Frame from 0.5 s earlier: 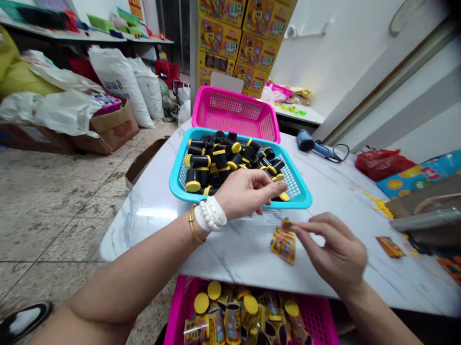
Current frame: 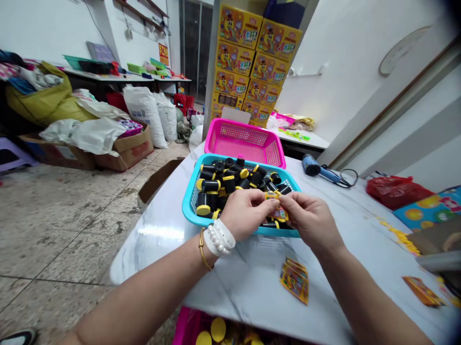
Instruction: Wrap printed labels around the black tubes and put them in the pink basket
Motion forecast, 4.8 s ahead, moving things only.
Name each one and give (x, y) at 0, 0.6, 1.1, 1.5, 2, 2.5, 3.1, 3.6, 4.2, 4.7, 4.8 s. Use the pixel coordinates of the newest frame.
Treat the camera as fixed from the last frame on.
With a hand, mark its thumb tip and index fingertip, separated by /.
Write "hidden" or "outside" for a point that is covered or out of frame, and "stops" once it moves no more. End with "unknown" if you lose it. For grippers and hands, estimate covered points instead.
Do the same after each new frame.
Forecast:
yellow printed label sleeve: (277, 204) (283, 199) (273, 199) (272, 202) (271, 197) (268, 195) (288, 198) (277, 200) (272, 207) (280, 210) (279, 213)
black tube with yellow cap: hidden hidden hidden (283, 215) (310, 200) (287, 199) (301, 202) (284, 202) (277, 209) (283, 212) (281, 215)
left hand: (280, 201)/(273, 212) (286, 205)/(284, 207) (270, 192)/(270, 199) (276, 195)/(269, 201) (272, 191)/(272, 196) (264, 186)/(264, 192) (285, 195)/(284, 204) (294, 204)/(282, 198) (290, 206)/(282, 205) (293, 201)/(277, 214) (292, 202)/(274, 217)
right hand: (280, 196)/(282, 210) (291, 199)/(288, 213) (280, 209)/(284, 212) (287, 219)/(289, 218) (315, 206)/(308, 197) (290, 208)/(291, 203) (305, 211)/(315, 205) (291, 214)/(298, 200) (284, 219)/(289, 209) (286, 222)/(294, 216) (284, 225)/(292, 220)

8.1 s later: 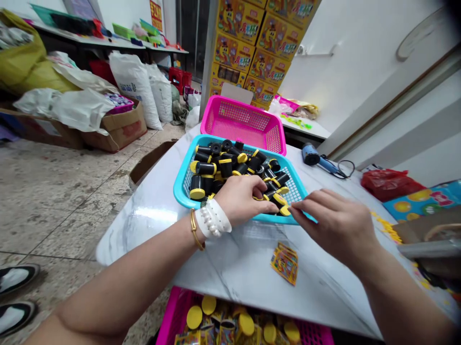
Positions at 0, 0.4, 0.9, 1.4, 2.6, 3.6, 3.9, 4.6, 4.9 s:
black tube with yellow cap: (281, 207) (282, 207) (295, 239) (296, 243) (317, 247) stops
yellow printed label sleeve: hidden hidden hidden hidden (313, 281) (291, 262) (292, 263) (304, 261) (310, 264)
left hand: (279, 209)/(268, 196) (287, 220)/(291, 206) (305, 251)/(304, 237) (299, 256)/(296, 236) unknown
right hand: (293, 208)/(297, 212) (292, 226)/(294, 216) (296, 239)/(294, 237) (296, 255)/(296, 236) (327, 276)/(306, 275) (312, 263)/(305, 266) (315, 265)/(307, 268) (308, 265)/(298, 273) (319, 264)/(308, 269)

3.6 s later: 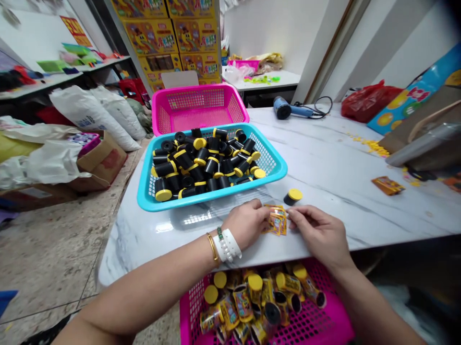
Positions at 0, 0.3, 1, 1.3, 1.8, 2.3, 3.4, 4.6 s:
black tube with yellow cap: (292, 197) (292, 197) (292, 197) (292, 197) (292, 197) (292, 197) (300, 186) (287, 207)
yellow printed label sleeve: (276, 219) (276, 220) (278, 215) (283, 215) (279, 216) (276, 215) (270, 208) (268, 206)
left hand: (269, 224)/(268, 223) (268, 217)/(266, 219) (281, 222)/(280, 223) (278, 216)/(272, 218) (282, 216)/(280, 215) (275, 211)/(267, 217) (273, 204)/(263, 213) (265, 196)/(264, 208)
right hand: (290, 213)/(288, 217) (292, 213)/(290, 218) (282, 217)/(279, 226) (292, 211)/(287, 219) (285, 221)/(283, 227) (292, 212)/(291, 206) (304, 179)/(303, 175) (286, 214)/(288, 204)

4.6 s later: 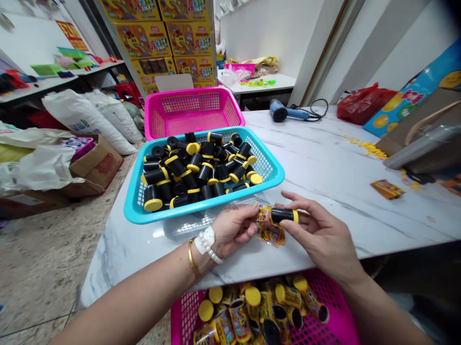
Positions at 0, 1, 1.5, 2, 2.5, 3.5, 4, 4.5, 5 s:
black tube with yellow cap: (285, 216) (277, 229) (268, 224) (271, 222) (271, 227) hidden hidden hidden hidden
yellow printed label sleeve: (265, 215) (263, 223) (265, 222) (269, 222) (270, 225) hidden hidden hidden hidden
left hand: (261, 204)/(260, 216) (285, 241)/(272, 227) (280, 228)/(278, 222) (277, 221)/(273, 225) (276, 215)/(270, 225) (275, 223)/(270, 227) (272, 227)/(273, 221) (275, 230)/(274, 222) (274, 232)/(275, 224)
right hand: (283, 224)/(286, 212) (285, 236)/(278, 217) (276, 238)/(279, 224) (275, 232)/(278, 222) (278, 232)/(279, 225) (281, 289)/(277, 293) (243, 171)/(247, 173) stops

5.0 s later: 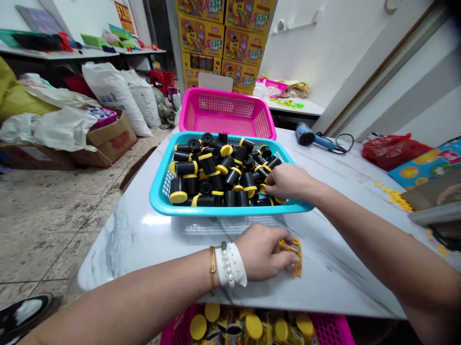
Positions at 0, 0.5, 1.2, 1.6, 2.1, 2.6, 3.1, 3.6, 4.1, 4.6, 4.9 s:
black tube with yellow cap: hidden hidden (340, 231) (323, 233) (323, 233) (323, 233) (323, 233) (323, 233) (333, 239) (316, 249) (319, 249)
yellow printed label sleeve: hidden hidden (293, 255) (296, 256) (303, 253) (305, 269) (318, 259) (297, 249) (291, 242) (294, 242) (297, 241)
left hand: (300, 260)/(299, 251) (299, 257)/(298, 249) (289, 250)/(290, 241) (288, 250)/(284, 254) (307, 252)/(297, 249) (303, 255)/(293, 259) (319, 264)/(316, 267) (295, 236)/(288, 244) (287, 234)/(286, 244) (291, 231)/(290, 240) (296, 233)/(293, 241)
right hand: (268, 187)/(272, 191) (278, 172)/(262, 166) (335, 236)/(338, 218) (338, 251)/(341, 234) (307, 256)/(299, 273) (305, 258)/(300, 264) (326, 252)/(322, 259) (311, 249)/(308, 242) (335, 244)/(330, 228) (320, 251)/(320, 240) (327, 252)/(320, 243)

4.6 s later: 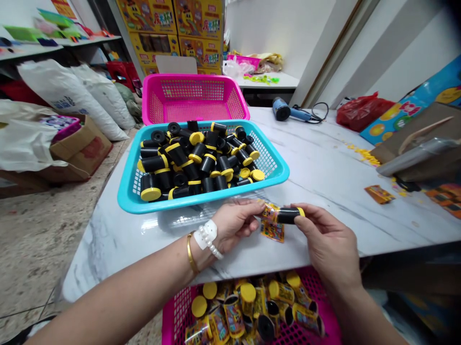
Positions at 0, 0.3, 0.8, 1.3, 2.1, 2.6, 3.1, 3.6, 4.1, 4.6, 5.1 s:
black tube with yellow cap: (290, 216) (292, 215) (289, 221) (268, 217) (269, 221) (268, 219) (271, 216) (274, 223) (274, 219) (266, 219) (271, 226)
yellow printed label sleeve: (270, 214) (272, 213) (274, 215) (265, 216) (268, 220) (267, 218) (269, 216) (272, 221) (273, 217) (265, 218) (270, 225)
left hand: (267, 205)/(266, 213) (270, 205)/(268, 213) (282, 211)/(270, 210) (291, 224)/(282, 223) (282, 229)/(282, 220) (277, 224)/(280, 223) (277, 216)/(279, 208) (284, 228)/(291, 222) (286, 234)/(283, 213) (283, 235)/(277, 216) (286, 213)/(270, 220)
right hand: (293, 216)/(294, 207) (298, 216)/(293, 209) (283, 230)/(292, 213) (276, 234)/(280, 212) (276, 227)/(278, 219) (272, 228)/(279, 217) (274, 228)/(281, 214) (285, 221)/(272, 222) (286, 216)/(272, 224) (273, 228)/(273, 218) (276, 234)/(272, 216)

